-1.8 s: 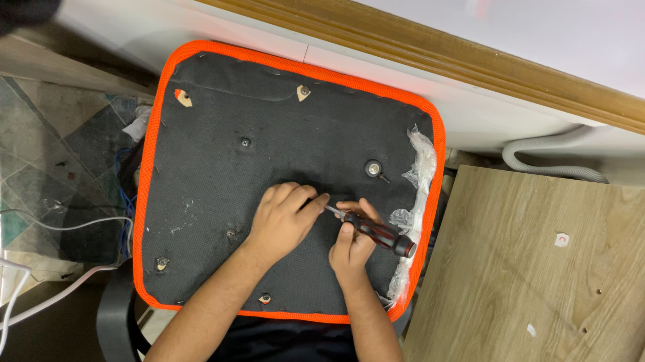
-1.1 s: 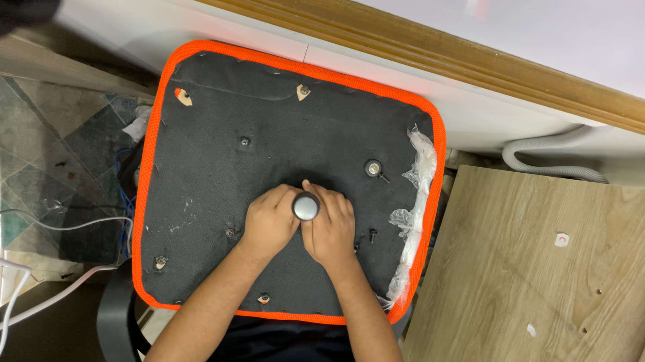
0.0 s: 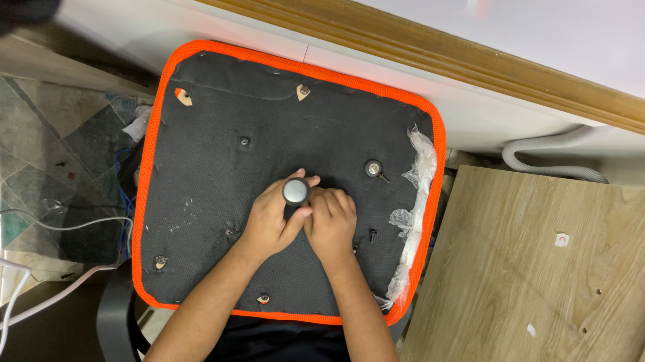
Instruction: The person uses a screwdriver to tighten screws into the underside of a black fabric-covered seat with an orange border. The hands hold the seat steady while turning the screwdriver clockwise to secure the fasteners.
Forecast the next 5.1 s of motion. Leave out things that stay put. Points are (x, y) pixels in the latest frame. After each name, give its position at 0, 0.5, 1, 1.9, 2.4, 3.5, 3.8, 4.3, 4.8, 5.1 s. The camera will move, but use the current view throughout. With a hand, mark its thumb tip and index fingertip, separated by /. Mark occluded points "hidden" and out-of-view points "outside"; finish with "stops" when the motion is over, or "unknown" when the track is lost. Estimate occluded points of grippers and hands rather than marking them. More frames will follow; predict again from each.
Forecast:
black and red screwdriver: (295, 194) (255, 191) (253, 187) (242, 192) (238, 194) (250, 177) (235, 190) (252, 184) (257, 195) (248, 175)
left hand: (313, 207)/(310, 182) (277, 195)/(274, 181) (257, 197)/(270, 170) (260, 199)/(261, 168) (264, 189)/(252, 177) (250, 185)/(259, 160) (258, 179)/(248, 170) (261, 193)/(255, 171) (272, 203)/(273, 175) (249, 185)/(256, 159)

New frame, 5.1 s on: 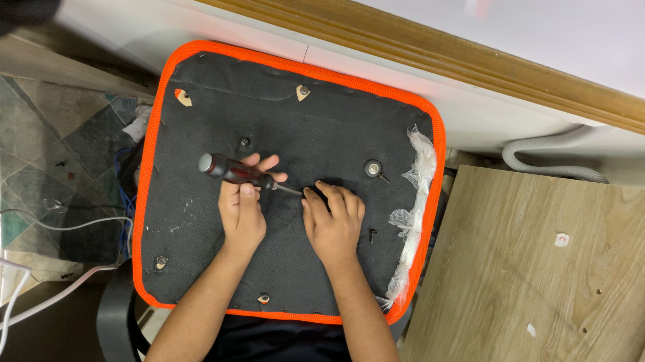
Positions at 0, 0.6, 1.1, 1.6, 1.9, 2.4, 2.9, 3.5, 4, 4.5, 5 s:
black and red screwdriver: (247, 175) (249, 180) (248, 191) (242, 190) (241, 190) (244, 182) (237, 190) (236, 194) (244, 180) (237, 189) (248, 173)
left hand: (248, 185)/(255, 159) (253, 188)/(269, 164) (265, 200)/(268, 171) (266, 190)/(265, 181) (247, 196)/(264, 158) (256, 194)/(261, 161) (259, 189)/(263, 174) (264, 185)/(263, 181) (246, 186)/(259, 154) (260, 185)/(259, 163) (249, 179)/(259, 158)

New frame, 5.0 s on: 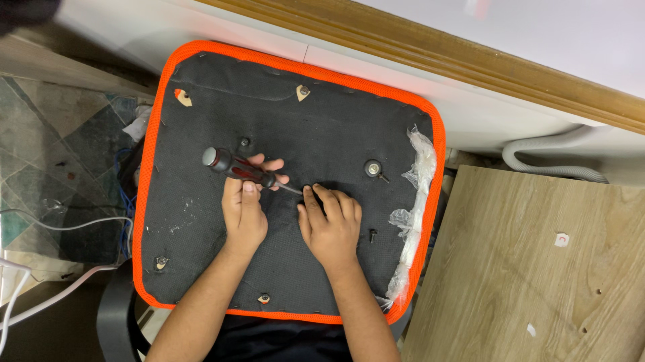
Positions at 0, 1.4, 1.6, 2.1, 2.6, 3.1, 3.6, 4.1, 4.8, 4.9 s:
black and red screwdriver: (249, 173) (243, 178) (244, 178) (238, 192) (241, 181) (244, 176) (238, 185) (240, 177) stops
left hand: (249, 179)/(260, 158) (248, 186)/(262, 158) (243, 185)/(261, 155) (256, 192)/(263, 179) (244, 186)/(263, 164) (259, 183)/(264, 169) (262, 182)/(264, 164) (259, 182)/(261, 162) (264, 182)/(265, 171) (263, 185)/(265, 172)

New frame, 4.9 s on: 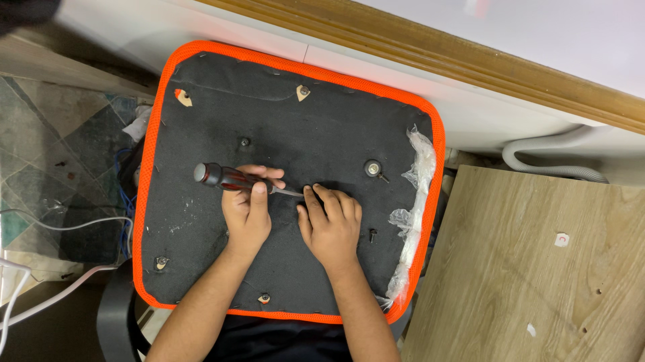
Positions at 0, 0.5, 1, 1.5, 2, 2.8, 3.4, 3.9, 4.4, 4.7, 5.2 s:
black and red screwdriver: (243, 181) (250, 193) (248, 187) (250, 194) (258, 199) (268, 192) (269, 196) (275, 192) (275, 196) (266, 201) (266, 207)
left hand: (264, 184)/(265, 171) (272, 196)/(274, 174) (266, 194)/(266, 177) (270, 203)/(279, 186) (271, 205)/(292, 188) (294, 201)/(297, 186) (301, 204)/(298, 185) (289, 201)/(306, 182) (301, 203)/(296, 191) (300, 201)/(285, 189) (300, 205)/(299, 185)

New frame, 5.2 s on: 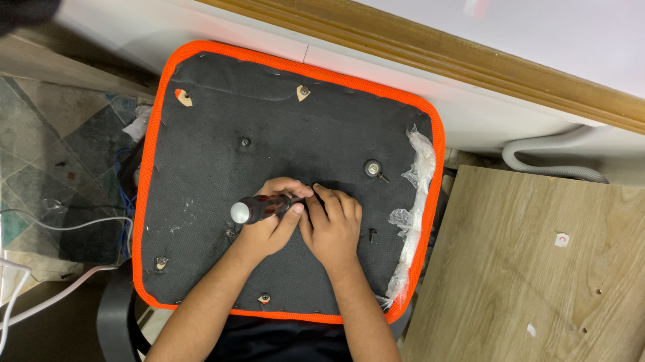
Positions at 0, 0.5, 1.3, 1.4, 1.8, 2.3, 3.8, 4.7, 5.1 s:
black and red screwdriver: (266, 206) (278, 203) (266, 214) (265, 217) (266, 218) (266, 220) (266, 217) (261, 212) (248, 202)
right hand: (301, 205)/(309, 193) (301, 205)/(309, 192) (300, 205)/(309, 194) (300, 204)/(309, 193) (300, 205)/(309, 193) (302, 206)/(309, 194) (301, 360)/(321, 356) (360, 319)/(359, 313) (362, 313)/(364, 314)

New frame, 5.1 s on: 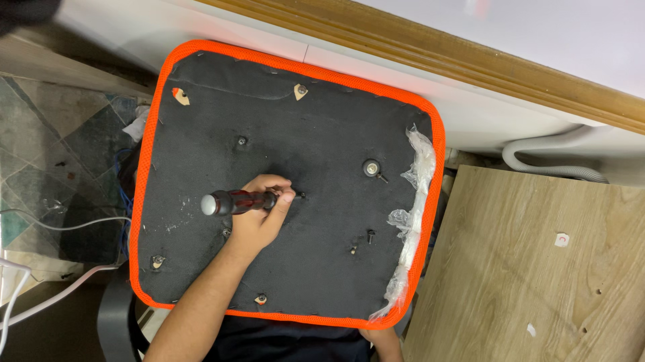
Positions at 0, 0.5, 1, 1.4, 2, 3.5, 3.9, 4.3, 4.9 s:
black and red screwdriver: (246, 201) (238, 195) (245, 197) (235, 198) (276, 226) (274, 225) (270, 223) (268, 219) (258, 213)
left hand: (291, 193)/(289, 185) (287, 190)/(284, 184) (276, 204)/(282, 178) (275, 206)/(274, 189) (311, 228)/(287, 208) (312, 230)/(287, 206) (307, 228)/(285, 206) (304, 225)/(283, 202) (294, 217)/(278, 196)
right hand: (361, 313)/(363, 315) (351, 286)/(353, 286) (350, 287)/(352, 287) (351, 288)/(353, 289) (347, 289)/(350, 289) (347, 289)/(349, 289) (346, 287)/(349, 287) (346, 286)/(349, 286) (344, 280)/(347, 280)

